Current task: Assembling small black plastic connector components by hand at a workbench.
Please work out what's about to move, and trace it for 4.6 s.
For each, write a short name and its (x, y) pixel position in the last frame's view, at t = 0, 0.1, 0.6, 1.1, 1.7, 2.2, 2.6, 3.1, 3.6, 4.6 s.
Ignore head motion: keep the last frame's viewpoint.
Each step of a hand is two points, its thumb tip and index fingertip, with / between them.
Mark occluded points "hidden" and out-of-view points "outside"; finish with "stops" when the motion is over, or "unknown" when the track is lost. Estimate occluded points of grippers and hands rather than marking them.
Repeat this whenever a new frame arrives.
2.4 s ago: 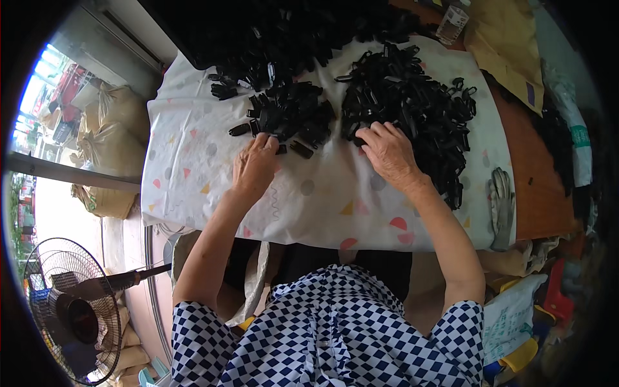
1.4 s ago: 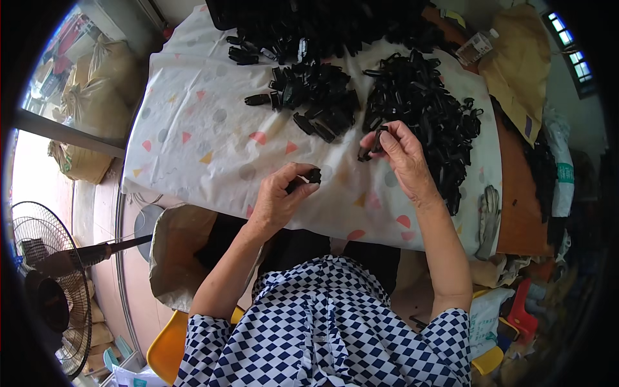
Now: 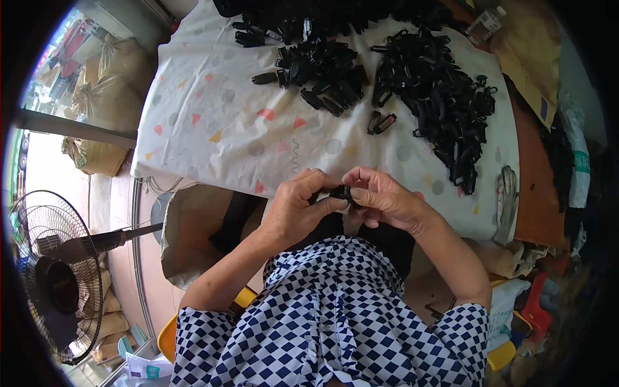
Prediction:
black plastic connector housing: (336, 193) (340, 192) (284, 224) hidden hidden hidden hidden hidden hidden hidden
black plastic loop clip: (350, 195) (349, 205) (291, 231) hidden hidden hidden hidden hidden hidden hidden
black plastic connector housing: hidden hidden hidden hidden (318, 126) (331, 150) (333, 161) (350, 187) (363, 199) hidden
black plastic loop clip: (386, 123) (386, 123) (386, 123) (379, 126) (369, 129) (351, 148) (349, 159) (367, 185) (371, 200) hidden
left hand: (339, 208)/(340, 194) (340, 206)/(340, 193) (274, 215)/(281, 215) (296, 127)/(303, 106) (309, 120)/(321, 108) (330, 155)/(339, 141) (334, 172)/(337, 152) (344, 194)/(349, 177) (360, 210)/(366, 194) (321, 111)/(330, 105)
right hand: (351, 193)/(340, 193) (356, 193)/(327, 194) (306, 227)/(296, 219) (394, 128)/(388, 124) (366, 130)/(366, 113) (349, 143)/(353, 139) (356, 152)/(361, 149) (363, 187)/(364, 183) (375, 198)/(370, 200) (389, 128)/(381, 119)

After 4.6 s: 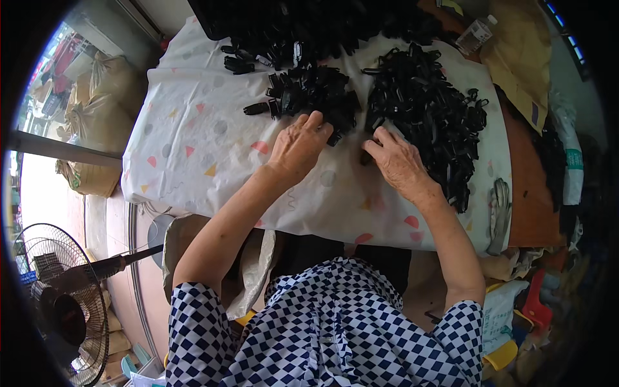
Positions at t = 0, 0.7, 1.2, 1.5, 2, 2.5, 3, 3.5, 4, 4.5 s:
black plastic loop clip: (368, 155) (365, 178) (381, 197) (382, 212) (346, 231) hidden hidden hidden hidden hidden
black plastic connector housing: hidden (343, 175) (361, 191) (363, 211) (333, 228) (267, 238) hidden hidden hidden hidden
black plastic connector housing: hidden hidden hidden hidden hidden hidden hidden hidden (331, 156) (329, 187)
black plastic loop clip: hidden hidden hidden hidden hidden hidden hidden (396, 144) (382, 168) (380, 181)
black plastic loop clip: hidden hidden hidden hidden hidden hidden hidden (388, 142) (370, 173) (370, 173)
left hand: (315, 139)/(323, 132) (349, 188)/(350, 168) (359, 200)/(364, 186) (358, 219)/(364, 206) (334, 238)/(336, 223) (271, 242)/(282, 237) (269, 207)/(264, 194) (332, 131)/(329, 124) (330, 164)/(332, 152) (332, 195)/(334, 181)
right hand: (382, 153)/(374, 145) (368, 179)/(364, 174) (381, 195)/(378, 191) (372, 212)/(373, 211) (346, 226)/(341, 227) (273, 246)/(259, 244) (376, 138)/(377, 121) (384, 154)/(387, 132) (404, 155)/(402, 132) (386, 186)/(378, 176)

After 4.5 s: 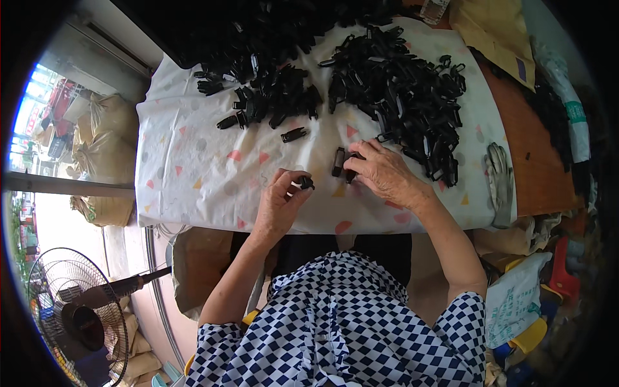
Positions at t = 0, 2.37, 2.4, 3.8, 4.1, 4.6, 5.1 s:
black plastic connector housing: (304, 182) (290, 184) (291, 183) (325, 190) (320, 196) (301, 209) hidden
black plastic loop clip: (353, 167) (293, 195) (295, 195) (331, 183) (322, 194) (301, 210) hidden
left hand: (307, 189)/(307, 176) (293, 188)/(309, 183) (293, 186)/(311, 182) (315, 196)/(318, 193) (314, 208)/(306, 193) (305, 215)/(310, 206) (283, 163)/(279, 159)
right hand: (362, 172)/(351, 164) (304, 188)/(286, 200) (305, 186)/(288, 198) (329, 198)/(330, 189) (323, 203)/(317, 194) (307, 219)/(300, 214) (333, 171)/(347, 150)

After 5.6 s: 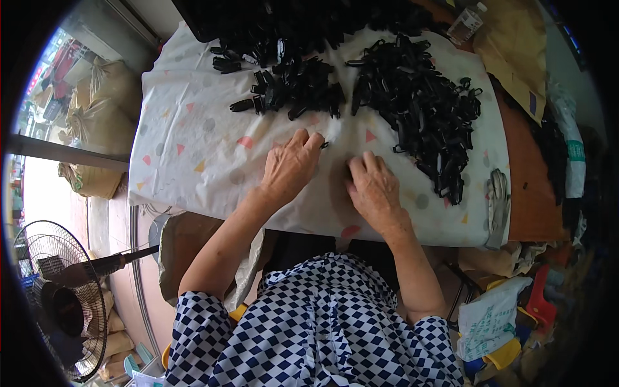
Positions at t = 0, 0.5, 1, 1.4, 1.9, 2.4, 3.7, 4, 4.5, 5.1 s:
black plastic loop clip: (350, 171) (373, 187) (387, 194) (393, 203) (374, 211) (326, 228) hidden hidden hidden hidden
black plastic connector housing: (319, 144) (358, 188) (367, 195) (374, 201) (359, 209) (311, 231) hidden hidden hidden hidden
black plastic connector housing: (242, 105) (242, 105) (242, 105) (242, 105) (242, 105) (242, 105) (242, 105) (242, 105) (267, 135) (330, 179)
black plastic loop clip: hidden hidden hidden hidden hidden hidden hidden hidden (370, 127) (361, 177)
left hand: (313, 153)/(312, 146) (342, 196)/(350, 188) (358, 208)/(368, 199) (362, 208)/(368, 195) (347, 218)/(354, 203) (309, 238)/(307, 225) (206, 233)/(197, 219) (239, 121)/(235, 105) (272, 145)/(270, 142) (335, 188)/(329, 186)
right hand: (353, 178)/(359, 171) (372, 188)/(373, 183) (383, 195)/(383, 190) (398, 201)/(395, 196) (378, 208)/(374, 204) (324, 227)/(327, 224) (310, 161)/(309, 149) (380, 113)/(375, 104) (371, 132)/(376, 124) (365, 183)/(357, 170)

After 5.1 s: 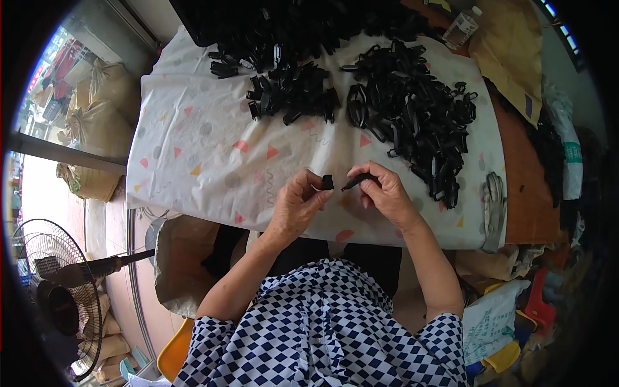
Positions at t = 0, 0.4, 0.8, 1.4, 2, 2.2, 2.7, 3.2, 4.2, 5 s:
black plastic connector housing: (325, 183) (322, 191) (320, 198) (312, 217) (310, 181) (310, 175) hidden hidden hidden hidden
black plastic loop clip: (356, 181) (346, 186) (340, 196) (327, 215) (316, 198) hidden hidden hidden hidden hidden
black plastic connector housing: hidden hidden hidden hidden hidden hidden hidden (298, 151) (300, 194) (322, 219)
black plastic loop clip: hidden hidden hidden hidden hidden hidden hidden (362, 123) (315, 191) (332, 219)
left hand: (329, 192)/(323, 190) (323, 202)/(324, 184) (318, 209)/(322, 191) (310, 228)/(311, 211) (311, 190)/(319, 182) (317, 177)/(332, 177) (292, 123)/(285, 118) (299, 161)/(302, 146) (298, 202)/(300, 183) (320, 233)/(321, 215)
right hand: (359, 187)/(352, 174) (356, 184)/(348, 179) (345, 195)/(338, 190) (322, 215)/(327, 215) (327, 186)/(307, 207) (325, 183)/(312, 199) (350, 117)/(361, 113) (366, 125)/(362, 122) (317, 191)/(317, 185) (332, 217)/(329, 226)

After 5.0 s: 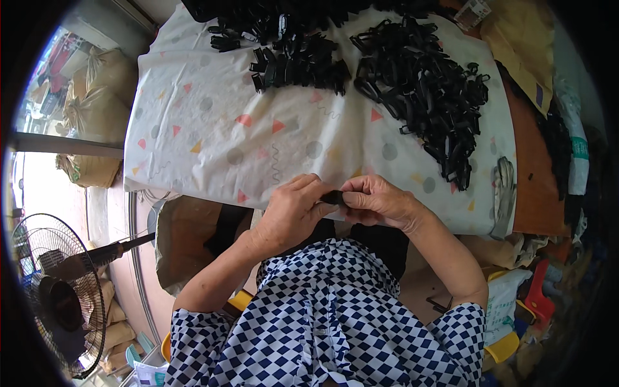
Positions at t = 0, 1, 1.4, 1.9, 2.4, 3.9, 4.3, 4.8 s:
black plastic connector housing: (331, 197) (219, 240) hidden hidden hidden hidden hidden hidden
black plastic loop clip: (341, 198) (213, 246) hidden hidden hidden hidden hidden hidden
black plastic connector housing: hidden hidden hidden (265, 88) (327, 149) (324, 161) (313, 160) (322, 159)
black plastic loop clip: hidden hidden hidden (381, 114) (352, 148) (327, 179) (319, 171) (327, 168)
left hand: (329, 212)/(330, 194) (226, 247)/(224, 239) (244, 144)/(242, 136) (271, 95)/(260, 86) (327, 160)/(325, 144) (323, 170)/(333, 166) (315, 159)/(332, 163) (320, 159)/(339, 162)
right hand: (342, 196)/(338, 205) (307, 194)/(309, 177) (396, 118)/(402, 109) (384, 124)/(383, 108) (362, 143)/(368, 141) (340, 165)/(315, 183) (325, 168)/(309, 185) (327, 173)/(315, 165)

